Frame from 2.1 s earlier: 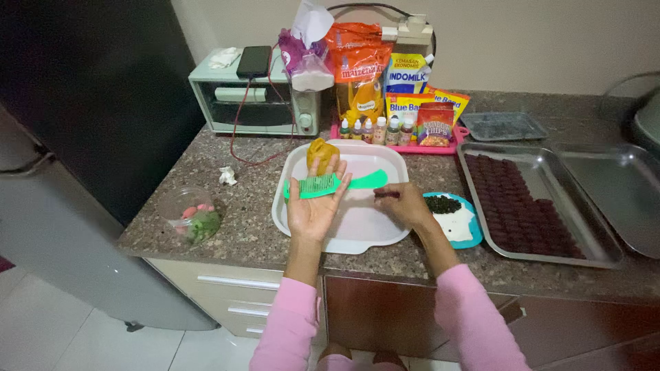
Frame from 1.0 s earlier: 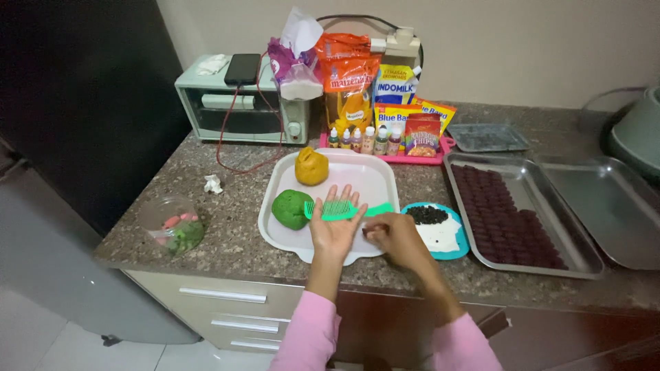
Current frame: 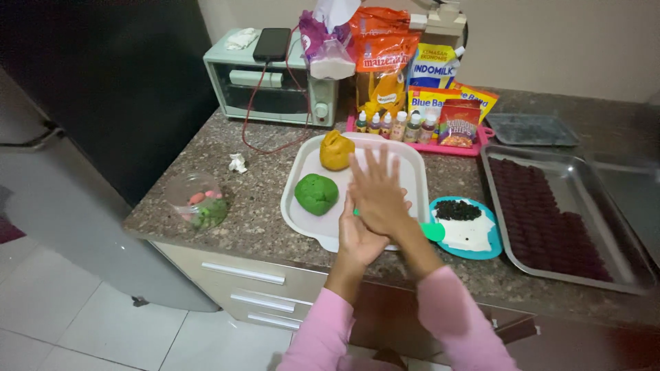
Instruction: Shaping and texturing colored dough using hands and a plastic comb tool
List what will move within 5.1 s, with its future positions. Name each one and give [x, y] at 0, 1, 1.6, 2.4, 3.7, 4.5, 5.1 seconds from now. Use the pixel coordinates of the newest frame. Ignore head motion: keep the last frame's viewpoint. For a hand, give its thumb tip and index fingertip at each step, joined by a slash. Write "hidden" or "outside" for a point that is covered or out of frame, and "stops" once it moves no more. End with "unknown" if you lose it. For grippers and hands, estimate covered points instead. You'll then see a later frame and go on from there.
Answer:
green plastic comb: [402, 225] [407, 223] [395, 219] [393, 211] [391, 219] stops
small dark purple dough piece: hidden hidden [368, 227] hidden hidden [368, 206] [365, 206]
left hand: [348, 185]/[380, 174] [349, 187]/[377, 176] [342, 190]/[384, 183] [335, 205]/[347, 175] [342, 181]/[380, 175] [357, 195]/[379, 185] [354, 192]/[382, 187]
right hand: [351, 186]/[350, 154] [342, 191]/[343, 162] [361, 179]/[363, 152] [347, 205]/[355, 179] [356, 173]/[360, 176] [368, 212]/[369, 200] [368, 187]/[367, 183]

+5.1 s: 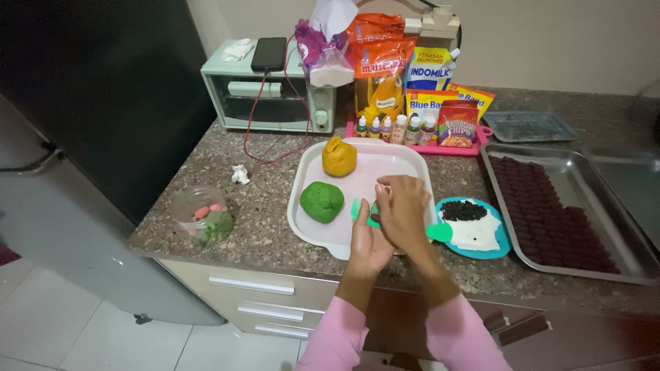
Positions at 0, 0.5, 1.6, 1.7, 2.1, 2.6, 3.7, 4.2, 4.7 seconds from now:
green plastic comb: [398, 224] [397, 222] [448, 220] [471, 220] [534, 213] [548, 200] [527, 199] [428, 206] [330, 239]
small dark purple dough piece: [375, 209] hidden [448, 202] [473, 204] [593, 180] [573, 203] stops
left hand: [363, 196]/[391, 189] [370, 196]/[393, 190] [423, 190]/[443, 183] [446, 191]/[467, 183] [507, 178]/[532, 175] [522, 165]/[542, 164] [492, 169]/[522, 164] [389, 183]/[417, 173] [291, 223]/[317, 208]
right hand: [378, 190]/[377, 187] [371, 168]/[376, 172] [440, 209]/[442, 198] [464, 212]/[466, 200] [578, 187]/[582, 179] [582, 202]/[574, 201] [591, 188]/[588, 190] [511, 201]/[506, 196] [409, 255]/[404, 244]

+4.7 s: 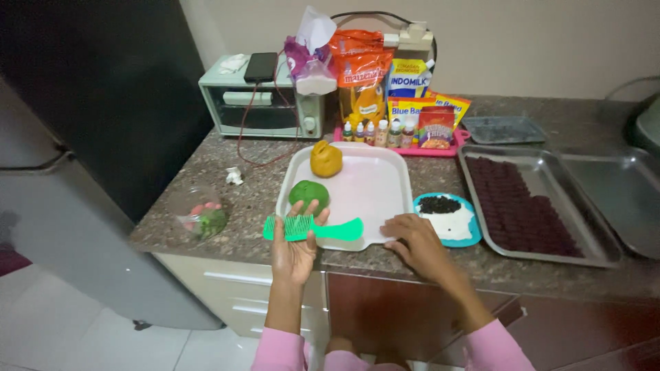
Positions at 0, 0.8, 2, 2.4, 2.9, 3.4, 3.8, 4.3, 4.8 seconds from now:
green plastic comb: [312, 230] [270, 305] [280, 248] [261, 232] [257, 224] [263, 214] [312, 184] [321, 171] [323, 174]
white plastic tray: [345, 196] [333, 212] [329, 213] [332, 207] stops
green dough ball: [308, 197] [294, 196] [313, 172] stops
large yellow dough ball: [326, 159] [336, 173] [360, 184] stops
left hand: [276, 215]/[299, 202] [228, 295]/[254, 275] [241, 242]/[263, 226] [222, 230]/[242, 212] [217, 226]/[234, 207] [226, 215]/[242, 197] [277, 178]/[295, 167] [289, 167]/[306, 154] [290, 169]/[307, 155]
right hand: [385, 243]/[382, 234] [309, 274]/[318, 274] [316, 266]/[337, 268] [337, 287]/[346, 277] unknown

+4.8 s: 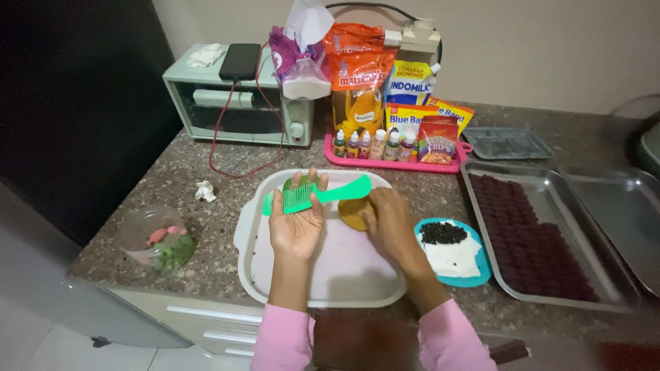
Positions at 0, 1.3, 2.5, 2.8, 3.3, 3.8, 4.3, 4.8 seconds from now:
green plastic comb: [317, 196] [318, 202] [318, 202] [317, 203] [308, 205] [308, 206] [317, 220] [340, 253]
small yellow dough piece: hidden hidden hidden [387, 212] [388, 210] [389, 209] [389, 207] [368, 215]
left hand: [278, 189]/[298, 174] [282, 193]/[303, 180] [283, 195]/[302, 180] [280, 194]/[300, 181] [269, 199]/[286, 183] [267, 201]/[286, 184] [280, 200]/[301, 188] [314, 228]/[336, 224]
right hand: [362, 210]/[364, 200] [369, 222]/[366, 220] [380, 222]/[370, 218] [385, 216]/[383, 206] [377, 218]/[369, 209] [371, 222]/[366, 214] [385, 209]/[387, 198] [362, 214]/[371, 202]

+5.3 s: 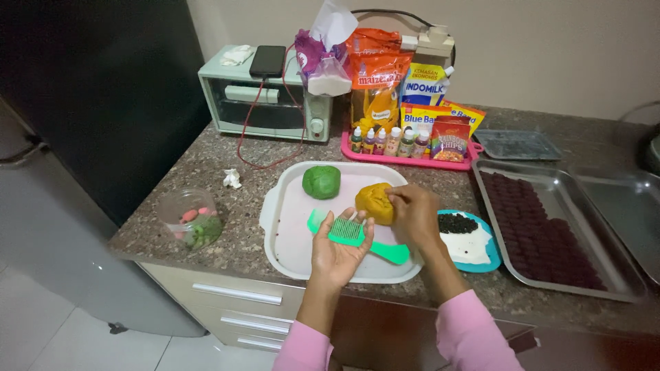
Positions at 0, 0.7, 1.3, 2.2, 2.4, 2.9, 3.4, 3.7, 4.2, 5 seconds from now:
green plastic comb: [357, 237] [354, 234] [374, 244] [370, 243] [356, 237] [365, 242] [348, 232] [353, 230] [355, 234] [356, 235]
small yellow dough piece: [392, 196] [339, 245] hidden hidden [342, 250] [341, 248] [340, 247] hidden hidden [335, 251]
left hand: [332, 213]/[352, 210] [333, 211]/[355, 205] [310, 239]/[351, 199] [314, 224]/[333, 196] [317, 208]/[356, 201] [339, 214]/[323, 177] [314, 212]/[349, 199] [312, 210]/[348, 198] [318, 208]/[355, 198] [320, 210]/[356, 201]
right hand: [390, 197]/[385, 192] [344, 245]/[340, 238] [297, 226]/[290, 194] [329, 219]/[343, 196] [335, 197]/[328, 166] [346, 233]/[342, 196] [349, 230]/[341, 217] [334, 250]/[328, 245] [339, 250]/[333, 247] [337, 258]/[331, 250]

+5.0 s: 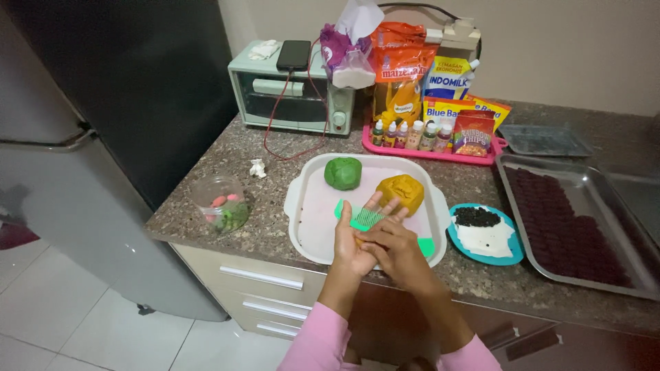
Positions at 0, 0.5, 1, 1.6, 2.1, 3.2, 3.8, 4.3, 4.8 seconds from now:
green plastic comb: [379, 227] [378, 225] [392, 232] [389, 228] [393, 227] [388, 231] stops
small yellow dough piece: [359, 241] [359, 237] hidden hidden hidden hidden hidden [368, 215] [365, 220]
left hand: [345, 201]/[380, 193] [345, 199]/[377, 192] [343, 192]/[372, 184] [345, 190]/[382, 178] [339, 207]/[370, 185] [342, 191]/[383, 182] [352, 193]/[388, 187] [352, 198]/[379, 190] [354, 200]/[386, 193]
right hand: [361, 246]/[356, 239] [361, 222]/[355, 215] [333, 195]/[331, 167] [366, 186]/[364, 154] [337, 197]/[345, 165] [353, 190]/[366, 166] [357, 172]/[364, 154] [365, 222]/[365, 211] [365, 192]/[366, 187]

